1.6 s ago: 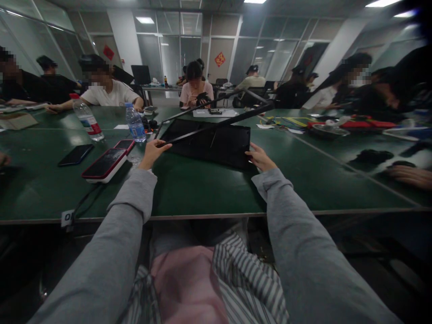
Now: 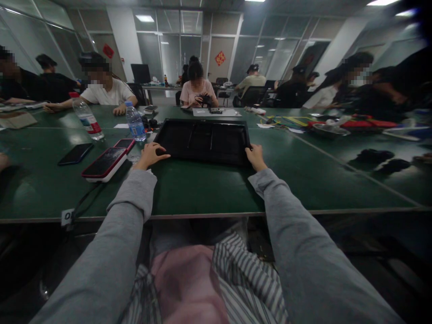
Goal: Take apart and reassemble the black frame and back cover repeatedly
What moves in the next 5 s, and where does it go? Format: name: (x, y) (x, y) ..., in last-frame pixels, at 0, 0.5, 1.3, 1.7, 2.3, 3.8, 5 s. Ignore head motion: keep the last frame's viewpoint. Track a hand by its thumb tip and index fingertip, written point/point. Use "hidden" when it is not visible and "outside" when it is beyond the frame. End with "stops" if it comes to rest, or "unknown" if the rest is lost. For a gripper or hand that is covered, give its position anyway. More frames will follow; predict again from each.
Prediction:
left hand: (170, 155)/(164, 150) (157, 141)/(154, 145) (140, 138)/(149, 138) (137, 134)/(148, 134) (140, 135)/(149, 134) (147, 139)/(148, 133) (152, 142)/(149, 133)
right hand: (246, 148)/(245, 145) (246, 151)/(251, 144) (254, 153)/(254, 146) stops

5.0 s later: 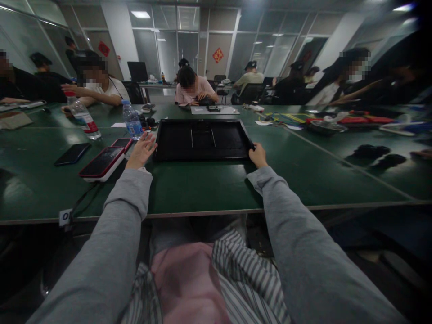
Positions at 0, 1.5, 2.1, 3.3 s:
left hand: (149, 141)/(146, 132) (142, 134)/(144, 132) (141, 133)/(144, 133) (152, 145)/(149, 139)

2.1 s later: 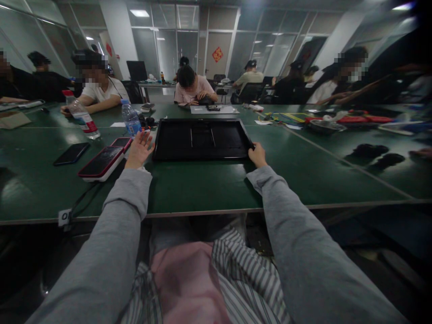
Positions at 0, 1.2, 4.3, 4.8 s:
black rectangular frame: (201, 139) (199, 139) (204, 124) (196, 137)
black back cover: (201, 140) (199, 140) (294, 139) (294, 139)
left hand: (140, 133)/(143, 133) (152, 145)/(148, 139) (156, 135)/(157, 140) (153, 146)/(154, 149)
right hand: (250, 150)/(251, 143) (243, 146)/(245, 140) (251, 137)/(261, 128) (244, 149)/(246, 143)

